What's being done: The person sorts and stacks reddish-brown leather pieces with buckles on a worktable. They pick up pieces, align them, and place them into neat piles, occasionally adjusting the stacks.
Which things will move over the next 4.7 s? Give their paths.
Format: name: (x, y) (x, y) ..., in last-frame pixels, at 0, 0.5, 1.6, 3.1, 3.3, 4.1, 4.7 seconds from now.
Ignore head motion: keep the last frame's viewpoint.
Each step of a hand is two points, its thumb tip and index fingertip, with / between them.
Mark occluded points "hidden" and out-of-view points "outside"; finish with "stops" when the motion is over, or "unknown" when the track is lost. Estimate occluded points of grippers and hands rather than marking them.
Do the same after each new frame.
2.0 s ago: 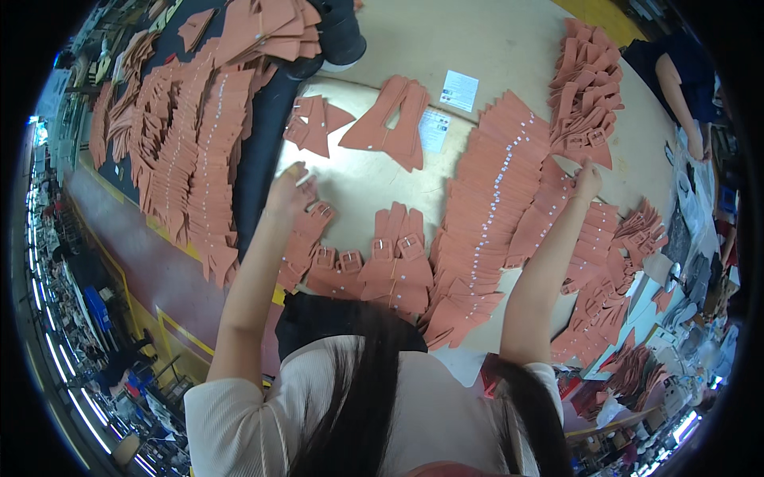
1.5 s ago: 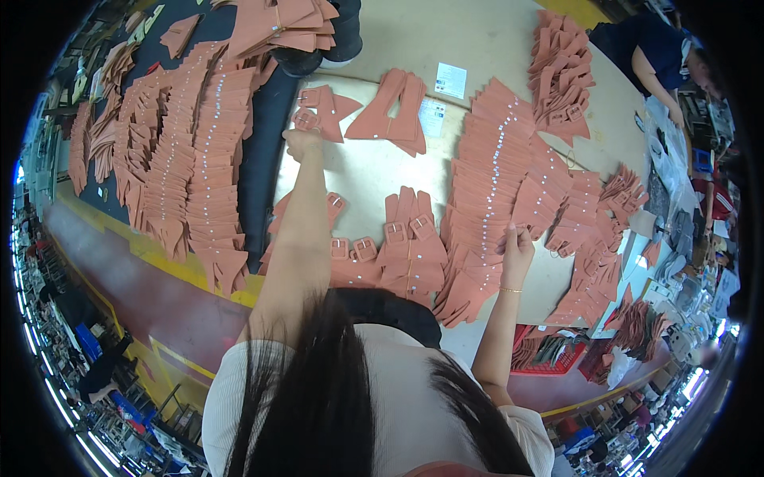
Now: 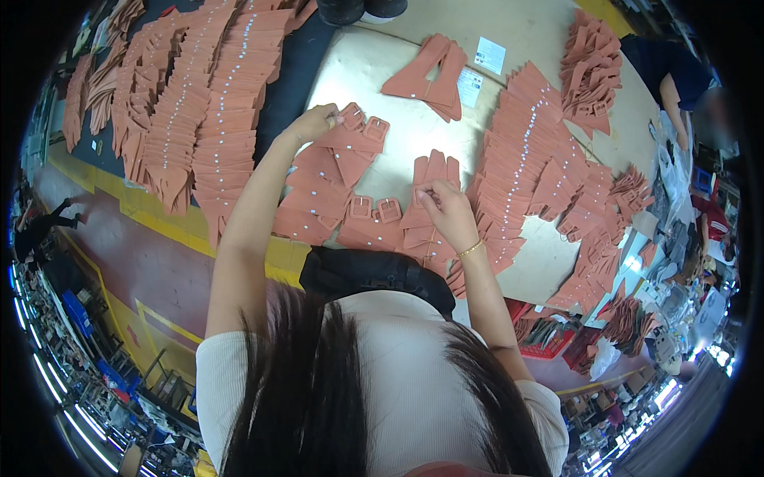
small stack of buckled leather pieces: (356, 138) (354, 138) (351, 147) (433, 135) (423, 149) (426, 125) (426, 125)
stack of U-shaped leather pieces: (429, 81) (429, 81) (429, 81) (440, 54) (408, 105) (425, 188) (378, 200)
rubber band: (426, 88) (426, 88) (426, 88) (430, 66) (403, 115) (405, 207) (486, 170)
left hand: (342, 122)/(333, 120) (339, 121)/(335, 118) (339, 150)/(335, 156) (411, 110)/(411, 108) (420, 128)/(412, 112) (395, 220)/(392, 186) (373, 219)/(369, 191)
right hand: (423, 194)/(426, 190) (434, 195)/(435, 192) (423, 192)/(425, 190) (458, 72)/(468, 82) (433, 128)/(450, 127) (411, 221)/(416, 216) (484, 164)/(480, 168)

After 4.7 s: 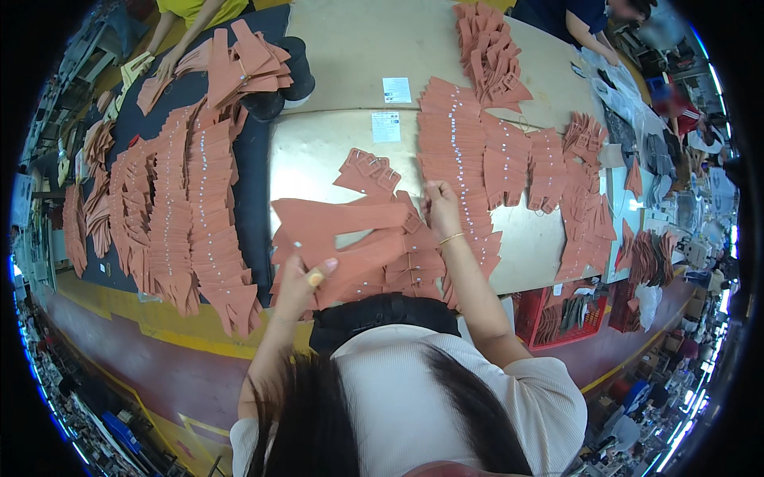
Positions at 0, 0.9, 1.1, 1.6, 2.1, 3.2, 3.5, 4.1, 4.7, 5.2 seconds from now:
stack of U-shaped leather pieces: (334, 244) (338, 218) (339, 209) (333, 157) (326, 173) stops
U-shaped leather piece: hidden hidden hidden (377, 73) (322, 88) (330, 114) (331, 113) (361, 82) (370, 74) (370, 74)
U-shaped leather piece: hidden hidden hidden hidden hidden hidden hidden (345, 123) (338, 123) (352, 97)
rubber band: (430, 187) (398, 127) stops
left hand: (335, 261)/(329, 241) (329, 223)/(342, 207) (343, 235)/(348, 207) (320, 170)/(317, 158) (312, 194)/(289, 172) (308, 195)/(291, 179) (306, 192)/(291, 178) (305, 191)/(294, 179) (296, 185)/(298, 184) (298, 183)/(299, 186)
right hand: (424, 183)/(423, 188) (354, 249)/(340, 215) (354, 229)/(344, 206) (403, 99)/(403, 86) (349, 115)/(340, 100) (350, 124)/(351, 109) (352, 123)/(353, 109) (379, 83)/(382, 75) (351, 114)/(350, 104) (366, 89)/(369, 86)

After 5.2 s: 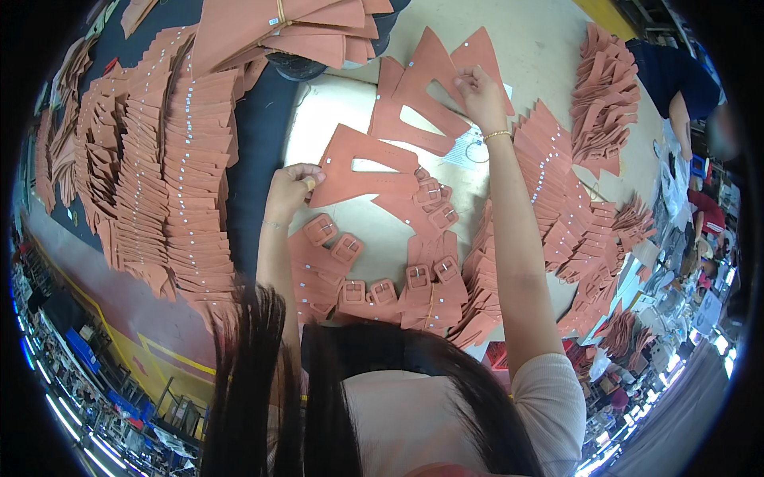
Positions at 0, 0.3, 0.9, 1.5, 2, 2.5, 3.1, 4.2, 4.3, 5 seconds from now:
stack of U-shaped leather pieces: (361, 167) (353, 168) (331, 172) (336, 160) (340, 150) stops
U-shaped leather piece: (430, 76) (417, 121) (372, 155) (365, 156) (384, 172) (452, 308) (507, 376) (465, 425) (445, 384) (394, 374)
U-shaped leather piece: hidden hidden hidden (331, 186) (339, 220) (372, 377) (418, 420) (393, 409) (388, 423) (423, 432)
left hand: (321, 174)/(321, 175) (299, 149)/(320, 173) (290, 146)/(319, 173) (308, 152)/(323, 171) (360, 200)/(370, 166) (363, 318)/(468, 309) (407, 410)/(464, 377) (380, 384)/(443, 350) (381, 401)/(442, 367) (312, 457)/(369, 379)
right hand: (456, 79)/(459, 74) (459, 135)/(455, 129) (395, 142)/(394, 138) (390, 144)/(388, 139) (401, 162)/(408, 153) (492, 318)/(503, 296) (571, 387)/(564, 349) (546, 435)/(544, 414) (497, 401)/(495, 376) (451, 415)/(449, 387)

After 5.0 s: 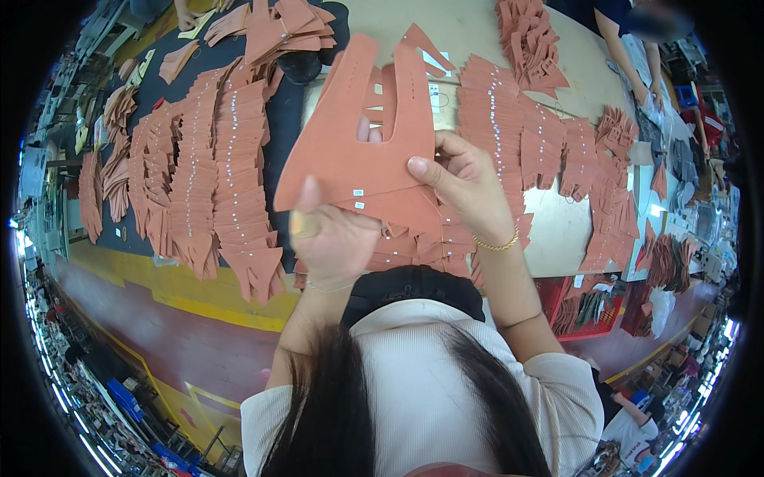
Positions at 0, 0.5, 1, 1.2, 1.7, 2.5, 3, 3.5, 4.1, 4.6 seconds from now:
U-shaped leather piece: (362, 149) (382, 159) (381, 176) (367, 171) (371, 179) (387, 179) (392, 139) (391, 117) (383, 120) (384, 120)
U-shaped leather piece: (403, 209) (433, 208) (453, 188) (453, 177) (451, 177) (422, 192) (428, 151) (428, 129) (417, 129) (421, 126)
left hand: (291, 182)/(337, 131) (356, 208)/(342, 157) (341, 227)/(333, 170) (329, 223)/(322, 168) (324, 231)/(325, 170) (356, 184)/(364, 176) (348, 138)/(329, 132) (340, 143)/(348, 144) (330, 155)/(319, 148) (337, 140)/(340, 136)
right hand: (412, 166)/(405, 150) (441, 211)/(425, 134) (461, 213)/(438, 139) (470, 209)/(448, 133) (473, 208)/(449, 144) (411, 192)/(410, 171) (416, 150)/(419, 134) (417, 132)/(423, 115) (408, 131)/(410, 113) (409, 130)/(410, 112)

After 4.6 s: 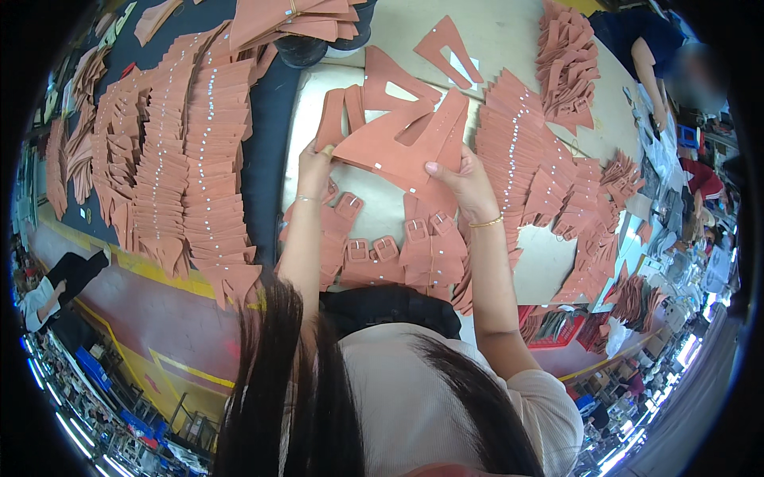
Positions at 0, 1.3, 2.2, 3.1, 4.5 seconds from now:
stack of U-shaped leather pieces: (338, 119) hidden (379, 238) stops
U-shaped leather piece: (398, 143) (478, 268) (410, 260) (362, 235) (396, 242)
U-shaped leather piece: (446, 173) (559, 319) (481, 275) (424, 173) (424, 173)
U-shaped leather piece: hidden (377, 253) (331, 245) (308, 223) (352, 227)
left hand: (332, 143)/(335, 136) (354, 325)/(383, 216) (355, 272)/(357, 227) (310, 250)/(317, 221) (347, 258)/(369, 218)
right hand: (426, 166)/(430, 138) (516, 308)/(531, 253) (475, 258)/(479, 238) (390, 236)/(381, 229) (415, 232)/(423, 223)

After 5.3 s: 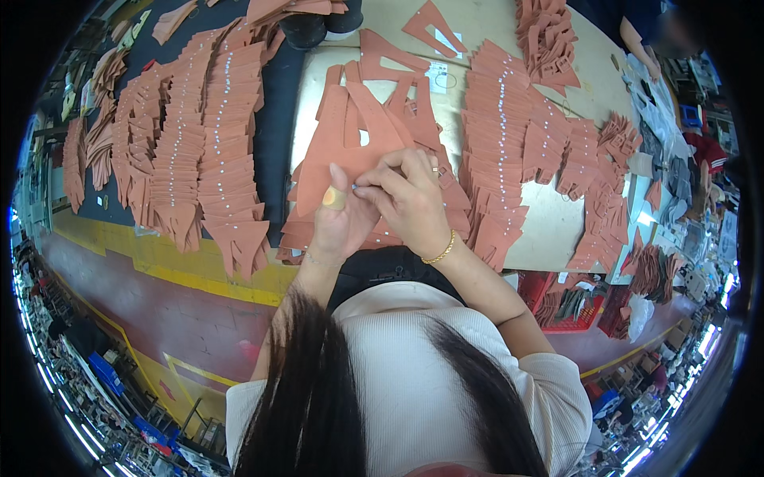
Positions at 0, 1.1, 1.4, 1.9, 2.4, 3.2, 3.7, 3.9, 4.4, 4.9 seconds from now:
U-shaped leather piece: (378, 129) (377, 124) (363, 165) (357, 202) (331, 210) (331, 228) (328, 229) (333, 228) (342, 238) (337, 198)
U-shaped leather piece: (340, 145) (338, 147) (332, 173) (327, 211) (291, 189) (305, 187) (317, 180) (319, 184) (331, 197) (329, 164)
left hand: (330, 164)/(379, 145) (330, 164)/(383, 155) (314, 192)/(369, 191) (317, 226)/(350, 228) (287, 204)/(290, 188) (288, 192)/(298, 177) (294, 183)/(306, 167) (303, 181)/(311, 164) (329, 195)/(336, 179) (325, 162)/(327, 151)
right hand: (367, 193)/(368, 183) (362, 195)/(367, 185) (345, 221)/(348, 213) (341, 248)/(345, 243) (395, 181)/(394, 178) (351, 146)/(352, 141) (367, 158)/(367, 157) (370, 163)/(371, 159) (337, 176)/(333, 167) (363, 155)/(364, 149)

